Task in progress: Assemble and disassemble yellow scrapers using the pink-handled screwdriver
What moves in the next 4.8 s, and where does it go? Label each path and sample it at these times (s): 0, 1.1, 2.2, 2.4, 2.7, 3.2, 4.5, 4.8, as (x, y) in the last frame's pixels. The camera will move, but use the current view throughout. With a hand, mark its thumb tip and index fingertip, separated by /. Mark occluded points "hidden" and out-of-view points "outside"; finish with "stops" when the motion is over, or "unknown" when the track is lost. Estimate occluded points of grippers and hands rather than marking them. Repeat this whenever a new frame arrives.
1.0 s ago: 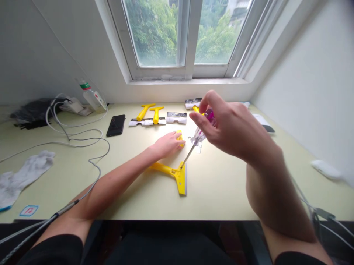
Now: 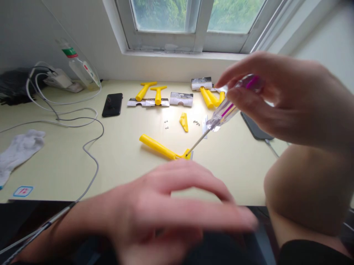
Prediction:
pink-handled screwdriver: (219, 118) (201, 109) (193, 106) (192, 105) (193, 105) (195, 103) (217, 89) (228, 84)
small screw: hidden hidden hidden hidden hidden hidden (178, 139) (184, 134)
right hand: (229, 97)/(224, 89) (217, 93)/(208, 82) (201, 84)/(199, 66) (207, 80)/(201, 58) (205, 84)/(203, 58) (206, 85)/(201, 62) (214, 86)/(231, 42) (227, 78)/(253, 26)

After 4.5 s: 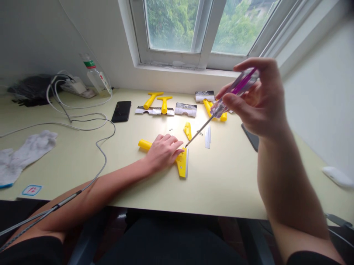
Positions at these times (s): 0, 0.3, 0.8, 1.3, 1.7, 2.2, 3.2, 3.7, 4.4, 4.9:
pink-handled screwdriver: (221, 107) (231, 103) (271, 90) (214, 125) (206, 124) (206, 124) (205, 133) (202, 136) (201, 132) (205, 131)
small screw: (185, 147) (188, 142) (202, 133) hidden hidden hidden hidden hidden hidden hidden
left hand: (183, 150)/(182, 146) (188, 146)/(188, 149) (197, 133)/(200, 132) (179, 157)/(183, 154) stops
right hand: (219, 104)/(233, 73) (230, 99)/(250, 64) (269, 82)/(308, 38) (218, 124)/(230, 97) (209, 120)/(220, 99) (209, 117)/(219, 99) (226, 115)/(211, 101) (220, 125)/(212, 109) (218, 119)/(204, 104) (222, 117)/(210, 98)

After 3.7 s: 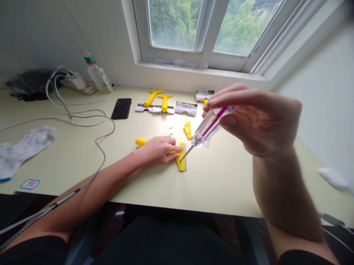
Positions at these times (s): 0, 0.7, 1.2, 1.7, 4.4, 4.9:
pink-handled screwdriver: (203, 132) (202, 129) (205, 128) (211, 129) hidden hidden
right hand: (221, 123)/(213, 105) (218, 117)/(206, 100) (223, 115)/(212, 94) (231, 112)/(216, 99) unknown

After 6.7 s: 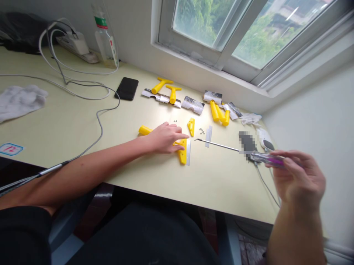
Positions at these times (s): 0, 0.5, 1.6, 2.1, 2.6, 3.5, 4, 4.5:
pink-handled screwdriver: (248, 154) (249, 153) (235, 159) stops
yellow scraper: (174, 144) (173, 146) (175, 140) (178, 129) (176, 128) (176, 130) stops
metal scraper blade: (189, 152) (189, 152) (189, 152) (189, 152) (190, 156) (200, 192) (199, 189) (198, 192)
left hand: (184, 148)/(189, 139) (195, 134)/(196, 138) (170, 141)/(181, 131) (171, 133)/(179, 118) stops
right hand: (282, 159)/(287, 155) (277, 160)/(284, 156) (211, 151)/(209, 143) (202, 148)/(201, 135) (190, 167)/(189, 143) (199, 203)/(195, 176) stops

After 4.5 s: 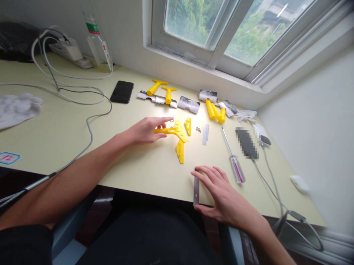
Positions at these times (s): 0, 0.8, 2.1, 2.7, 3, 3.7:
yellow scraper: (171, 131) (171, 132) (194, 89) (196, 100) stops
yellow clamp plate: (180, 152) (180, 152) (183, 150) (182, 150) (182, 147) (202, 136)
metal scraper blade: (196, 190) (211, 146) (212, 135) stops
left hand: (166, 135)/(174, 119) (166, 135)/(174, 119) (195, 97)/(193, 93) (177, 113)/(179, 114) (170, 121)/(174, 121) (174, 165)/(187, 151)
right hand: (198, 203)/(191, 174) (208, 156)/(207, 135) (180, 166)/(177, 138) (180, 166)/(176, 136) (180, 160)/(179, 133) (197, 146)/(202, 125)

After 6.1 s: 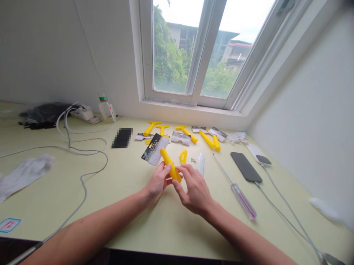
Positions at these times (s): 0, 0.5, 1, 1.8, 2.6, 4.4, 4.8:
yellow scraper: (168, 161) (185, 168) (178, 173) (200, 180) (225, 155) (213, 161) (183, 168)
cardboard packaging sleeve: (155, 149) (187, 157) (183, 155) (201, 183) (204, 132) hidden (201, 140)
left hand: (174, 163)/(175, 164) (182, 180)/(185, 172) (174, 166)/(165, 151) (186, 187)/(190, 193) (204, 134)/(203, 136) (220, 141)/(220, 142) (191, 167)/(189, 171)
right hand: (174, 181)/(174, 170) (213, 152)/(214, 145) (202, 157)/(203, 150) (213, 154)/(217, 148) (250, 143)/(261, 142) (237, 145)/(245, 143) (209, 151)/(209, 152)

